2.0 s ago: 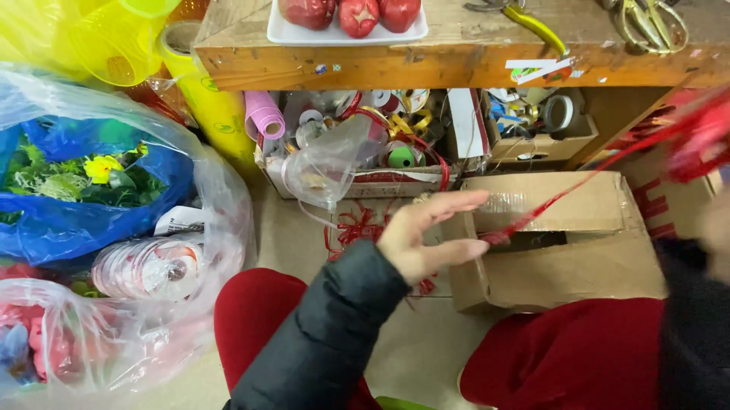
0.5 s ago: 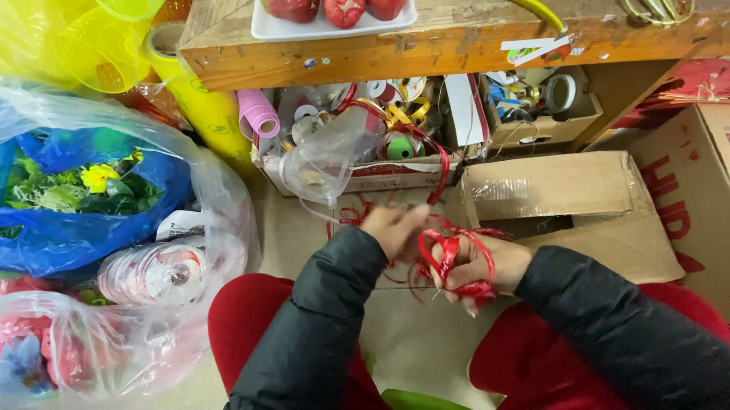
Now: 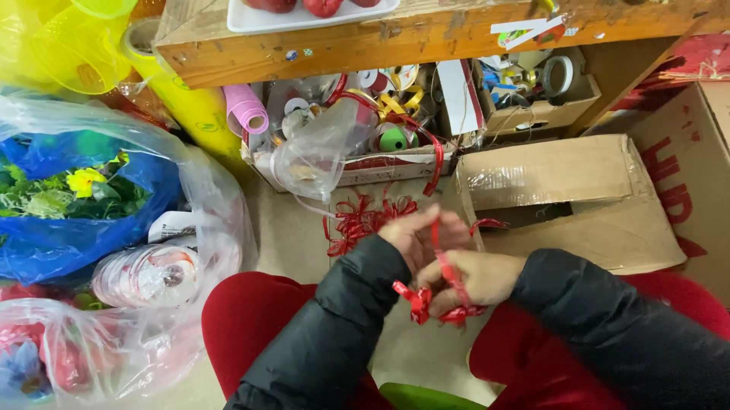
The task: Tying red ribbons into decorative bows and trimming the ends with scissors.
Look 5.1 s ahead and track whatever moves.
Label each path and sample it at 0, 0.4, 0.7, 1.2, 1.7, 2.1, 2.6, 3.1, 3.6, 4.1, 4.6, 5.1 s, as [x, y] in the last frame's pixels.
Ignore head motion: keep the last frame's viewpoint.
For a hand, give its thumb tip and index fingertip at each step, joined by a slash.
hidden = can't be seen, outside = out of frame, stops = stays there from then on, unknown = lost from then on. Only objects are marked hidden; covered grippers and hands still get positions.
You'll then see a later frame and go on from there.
red ribbon bow: [436, 302] [434, 219] [441, 212] [461, 194] [457, 200] [448, 204] [444, 218] [464, 210] [504, 202] [472, 203] [459, 204] [452, 213]
left hand: [439, 207]/[458, 215] [399, 215]/[401, 195] [411, 189]/[410, 184] [427, 208]/[420, 189] [427, 211]/[422, 181] [426, 214]/[421, 184] [434, 220]/[436, 186] [432, 202]/[420, 181] [420, 201]/[420, 191] [431, 207]/[426, 194] [433, 210]/[433, 189] [438, 218]/[442, 183]
right hand: [429, 311]/[419, 310] [437, 223]/[437, 223] [435, 212]/[436, 211] [447, 193]/[445, 192] [439, 200]/[436, 195] [435, 206]/[435, 200] [421, 211]/[425, 212] [454, 217]/[443, 206] [488, 212]/[481, 210] [462, 200]/[460, 191] [448, 203]/[447, 196] [431, 213]/[439, 211]

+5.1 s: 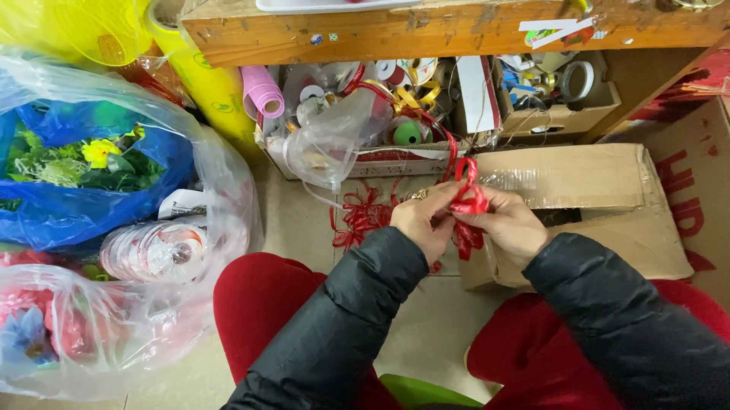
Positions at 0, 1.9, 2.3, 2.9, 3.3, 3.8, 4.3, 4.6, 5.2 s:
red ribbon bow: [468, 210] hidden hidden outside [493, 286] [453, 253] [454, 203] [471, 187] [479, 179]
left hand: [453, 214]/[460, 179] [438, 196]/[446, 180] [475, 221]/[482, 146] [496, 236]/[501, 232] [466, 159]/[465, 151] [469, 200]/[482, 224] [445, 165]/[446, 168] [436, 177]/[417, 163] [446, 188]/[443, 166]

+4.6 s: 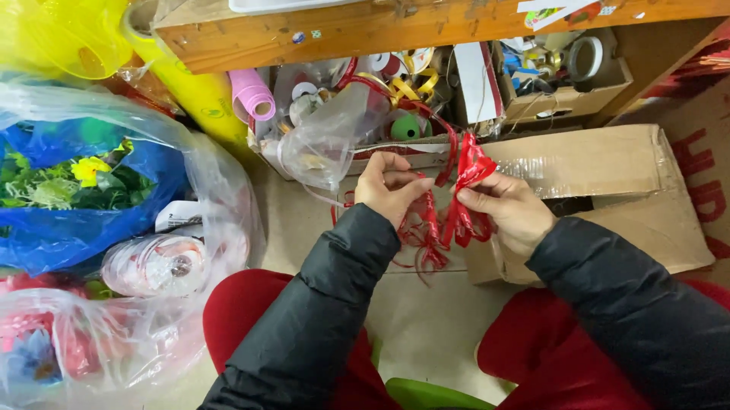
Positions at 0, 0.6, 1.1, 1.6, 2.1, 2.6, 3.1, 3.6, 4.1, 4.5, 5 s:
red ribbon bow: [469, 191] [476, 184] [473, 185] [462, 193] [480, 202] [513, 181] [490, 186] [485, 186] [467, 200] [512, 170] [491, 234]
left hand: [430, 182]/[410, 168] [442, 194]/[438, 170] [440, 199]/[438, 174] [450, 203]/[450, 167] [451, 192]/[443, 167] [446, 194]/[441, 178] [447, 195]/[446, 160] [448, 199]/[449, 163] [449, 205]/[458, 168] [426, 201]/[434, 155] [511, 274]/[541, 262]
right hand: [456, 194]/[455, 185] [463, 187]/[456, 180] [460, 188]/[457, 178] [446, 194]/[445, 187] [475, 208]/[458, 192] [503, 192]/[500, 195] [481, 190]/[476, 182] [481, 189]/[476, 176] [445, 204]/[443, 180] [498, 184]/[497, 182] unknown

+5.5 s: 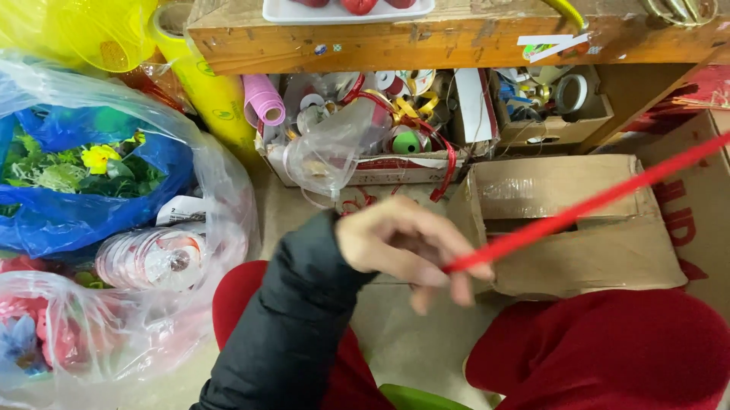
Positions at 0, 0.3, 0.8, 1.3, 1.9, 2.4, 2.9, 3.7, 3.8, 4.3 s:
red ribbon bow: [471, 294] [460, 325] [463, 269] [472, 210] [484, 195] [481, 199] [458, 206] [470, 203] [475, 204] [482, 222]
left hand: [439, 285]/[483, 270] [416, 160]/[413, 132] [472, 233]/[475, 260] [439, 177]/[440, 176] [439, 196]/[430, 181] [446, 205]/[445, 182] [447, 208]/[449, 186] [434, 206]/[438, 182] [439, 201]/[439, 181] [445, 204]/[450, 193]
right hand: [664, 150]/[639, 149] [486, 337]/[471, 334] [460, 281]/[453, 279] [466, 217]/[463, 210] [476, 194]/[473, 188] [472, 200]/[469, 193] [452, 207]/[453, 195] [459, 207]/[458, 202] [468, 209]/[464, 198] [478, 225]/[464, 211]

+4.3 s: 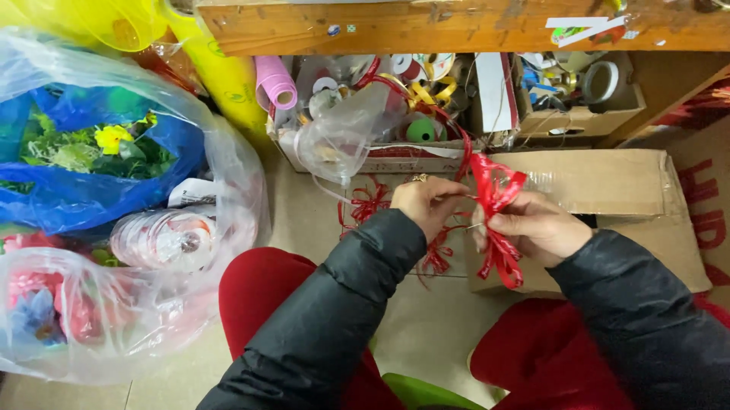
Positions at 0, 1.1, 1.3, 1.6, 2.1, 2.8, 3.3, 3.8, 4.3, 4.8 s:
red ribbon bow: [495, 216] [508, 195] [505, 195] [485, 198] [487, 192] [481, 194] [478, 186] [419, 157] [389, 145] [367, 145]
left hand: [457, 196]/[463, 185] [468, 202]/[475, 174] [466, 204]/[473, 177] [469, 208]/[473, 181] [464, 201]/[465, 169] [479, 196]/[468, 188] [458, 193]/[456, 189] [418, 166]/[413, 166] [391, 148]/[386, 147] [370, 147]/[368, 148]
right hand: [491, 219]/[477, 204] [494, 197]/[501, 196] [493, 197]/[495, 189] [477, 201]/[476, 190] [478, 191]/[477, 188] [472, 189]/[474, 184] [468, 190]/[470, 183] [584, 58]/[580, 47] [504, 137]/[499, 129] [450, 114]/[445, 124]

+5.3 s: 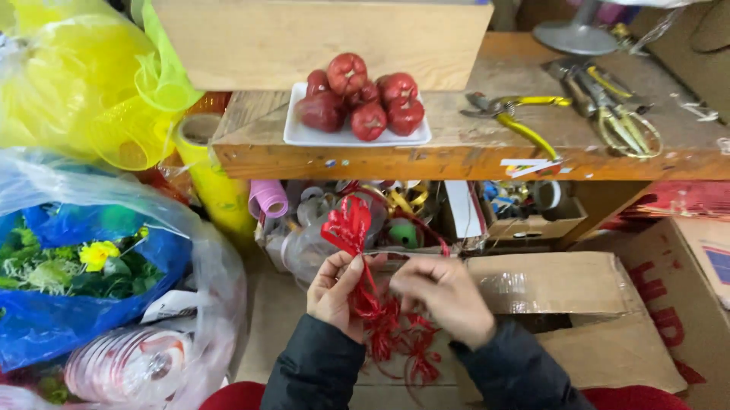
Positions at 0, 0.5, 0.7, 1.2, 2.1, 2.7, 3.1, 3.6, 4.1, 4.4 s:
red ribbon bow: [357, 255] [368, 259] [361, 257] [329, 253] [346, 258] [352, 257] [363, 263] [422, 284] [417, 279] [415, 278]
yellow-handled pruning shears: [509, 113] [509, 113] [509, 113] [538, 132] [425, 304] [508, 110] [515, 115] stops
gold twist tie: [390, 255] [386, 311] [375, 315] [349, 299] [362, 303] [359, 301] [372, 310] [432, 282] [413, 277] [431, 279]
left hand: [357, 261]/[353, 259] [369, 267]/[365, 264] [360, 262]/[359, 261] [332, 260]/[331, 257] [346, 261]/[346, 259] [353, 266]/[353, 261] [362, 268]/[362, 264] [426, 287]/[418, 281] [419, 280]/[410, 273] [412, 279]/[405, 274]
right hand: [393, 278]/[394, 287] [478, 197]/[474, 195] [505, 127]/[530, 87] [531, 142]/[565, 126] [419, 324]/[418, 325] [475, 119]/[503, 99] [427, 289]/[423, 288] [446, 284]/[445, 287] [440, 284]/[437, 281] [437, 286]/[435, 275]

